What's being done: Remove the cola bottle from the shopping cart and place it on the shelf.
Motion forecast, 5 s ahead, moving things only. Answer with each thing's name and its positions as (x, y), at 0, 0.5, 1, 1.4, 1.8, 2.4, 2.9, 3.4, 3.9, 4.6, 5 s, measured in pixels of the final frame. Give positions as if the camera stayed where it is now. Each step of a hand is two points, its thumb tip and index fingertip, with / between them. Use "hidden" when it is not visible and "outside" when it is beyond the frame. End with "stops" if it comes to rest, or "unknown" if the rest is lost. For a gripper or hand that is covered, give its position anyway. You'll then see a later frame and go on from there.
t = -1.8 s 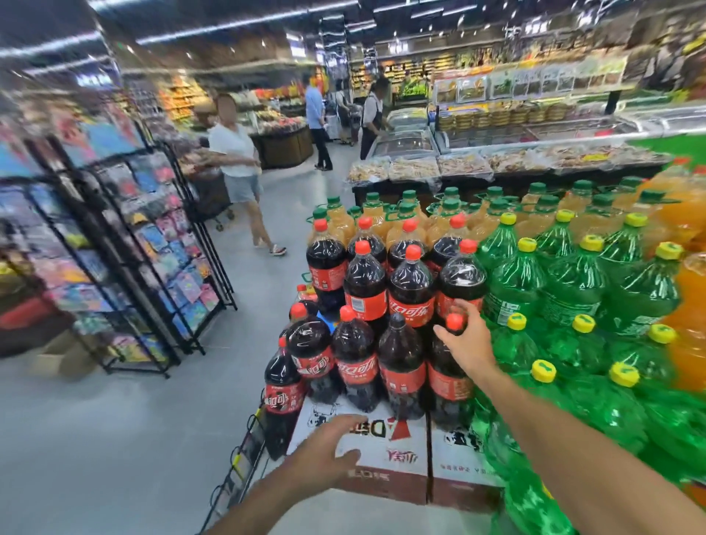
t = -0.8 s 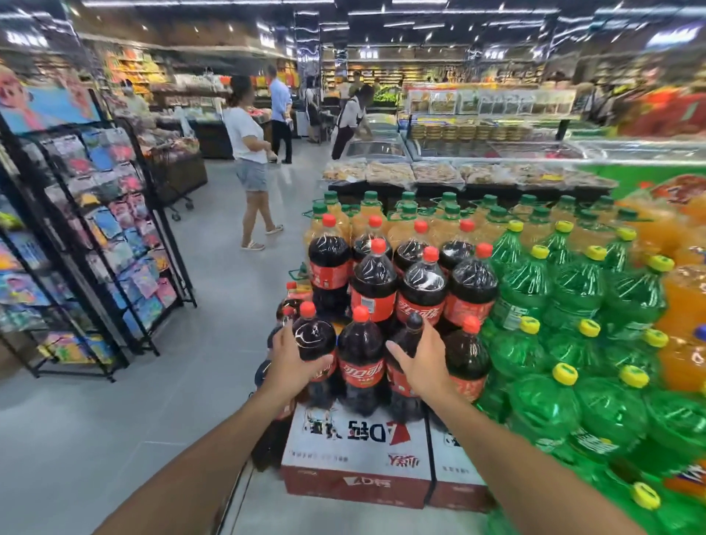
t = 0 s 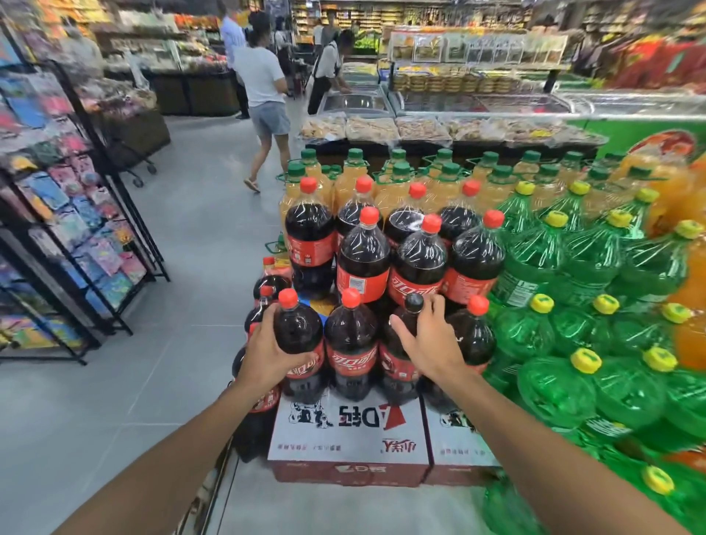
left hand: (321, 359)/(285, 302) (316, 358)/(279, 304) (307, 393)/(281, 342) (390, 469)/(393, 411) outside unknown
right hand: (393, 317)/(419, 304) (387, 322)/(426, 293) (407, 430)/(418, 379) (482, 493)/(485, 433) outside unknown

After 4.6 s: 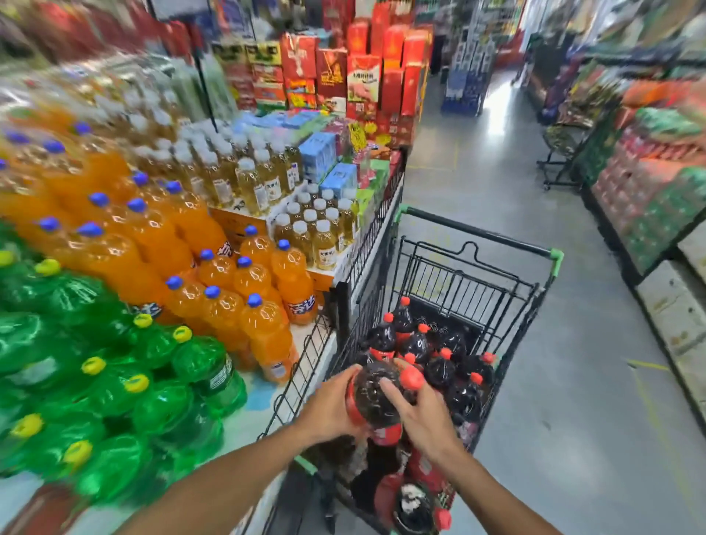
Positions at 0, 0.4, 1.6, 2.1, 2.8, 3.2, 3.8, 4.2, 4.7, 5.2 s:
large cola bottle with red cap: (378, 395) (296, 409) outside outside outside outside outside outside stops
left hand: (373, 441)/(369, 377) (303, 448)/(265, 368) outside outside outside outside outside outside outside/(80, 464) (363, 429)/(352, 370)
right hand: (381, 384)/(390, 362) (302, 404)/(298, 350) outside unknown

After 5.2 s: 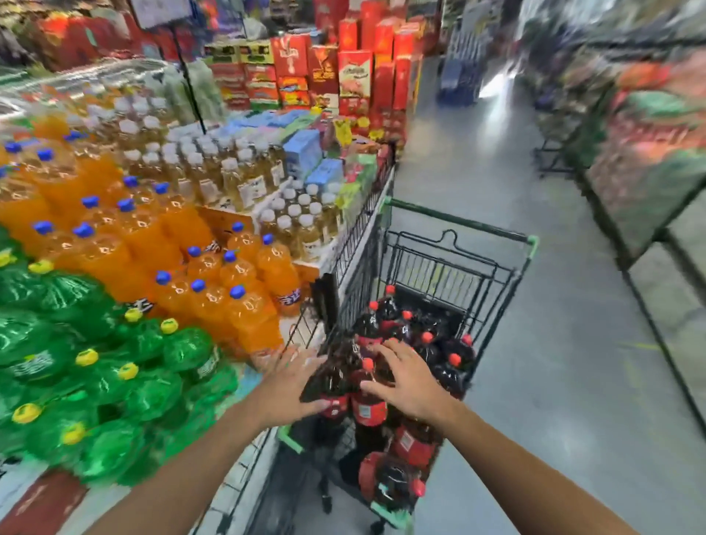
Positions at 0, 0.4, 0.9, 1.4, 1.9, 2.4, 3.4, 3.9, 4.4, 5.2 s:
large cola bottle with black cap: (334, 392) (334, 392) (332, 376) (329, 381) (328, 401) (327, 401) (222, 379) outside outside outside
left hand: (330, 402)/(326, 352) (350, 394)/(350, 355) (335, 385)/(330, 360) (327, 397)/(320, 383) (336, 424)/(319, 406) (346, 418)/(318, 399) (245, 419)/(195, 367) outside outside outside
right hand: (362, 380)/(377, 342) (395, 385)/(417, 359) (363, 365)/(376, 343) (331, 367)/(332, 348) (323, 394)/(319, 379) (316, 398)/(315, 382) (195, 391)/(203, 338) outside outside outside

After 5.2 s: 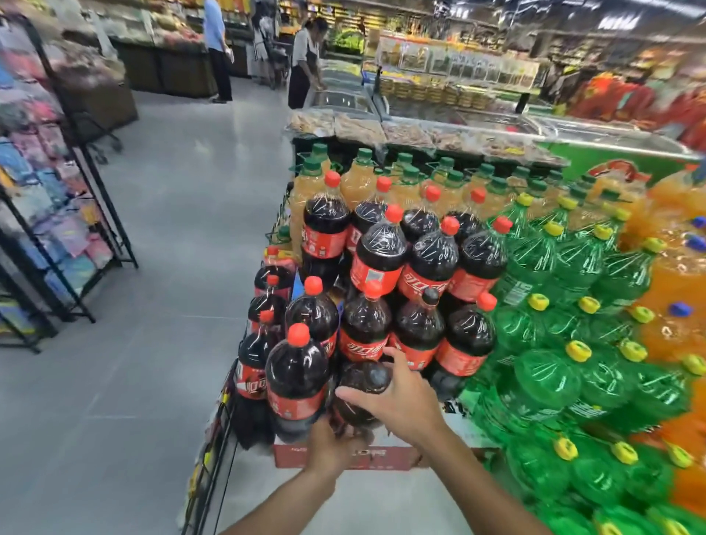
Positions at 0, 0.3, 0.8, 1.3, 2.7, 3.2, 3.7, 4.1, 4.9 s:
left hand: (370, 437)/(358, 418) (376, 432)/(360, 413) (316, 443)/(285, 388) (323, 428)/(288, 375) outside outside outside outside outside
right hand: (338, 389)/(381, 346) (349, 352)/(378, 355) (334, 399)/(379, 363) (349, 410)/(375, 363) outside unknown

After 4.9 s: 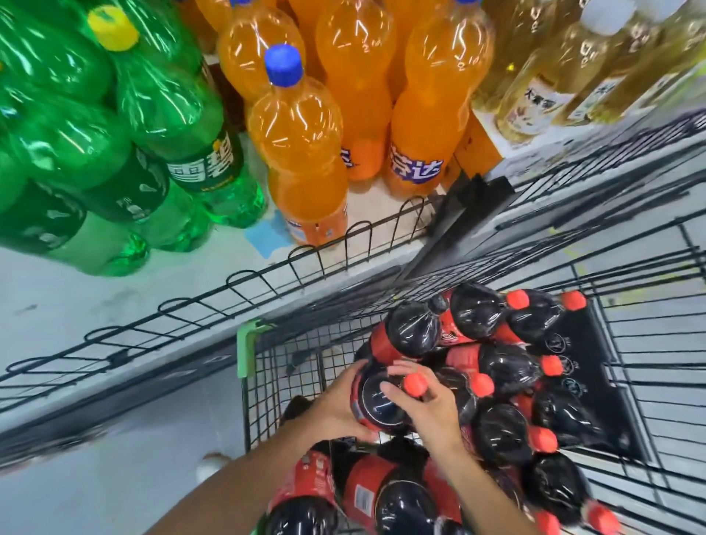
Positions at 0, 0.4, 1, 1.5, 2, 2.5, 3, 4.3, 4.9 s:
large cola bottle with red cap: (383, 397) (383, 399) (373, 408) outside hidden hidden outside outside outside
left hand: (378, 445)/(374, 368) (382, 444)/(378, 378) (357, 465)/(367, 366) outside unknown
right hand: (383, 393)/(389, 375) (368, 412)/(384, 362) (334, 465)/(390, 359) unknown

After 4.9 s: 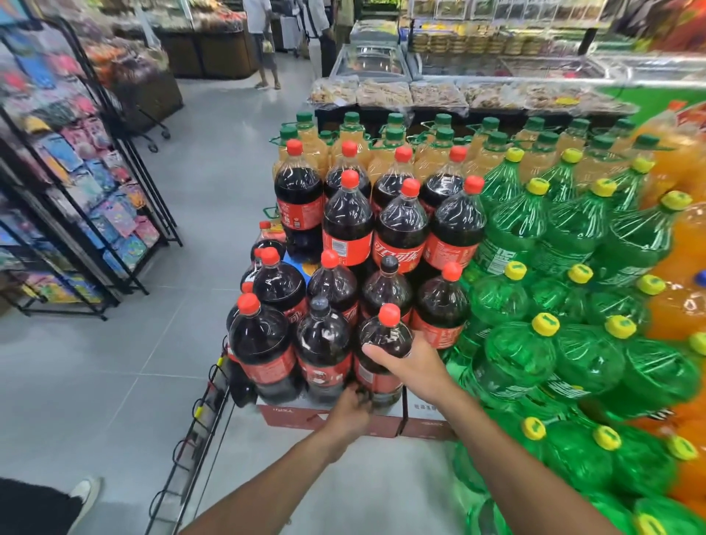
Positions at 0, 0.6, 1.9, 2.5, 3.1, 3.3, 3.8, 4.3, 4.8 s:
left hand: (368, 419)/(372, 381) (362, 429)/(383, 395) unknown
right hand: (365, 349)/(379, 345) (381, 383)/(416, 343) unknown

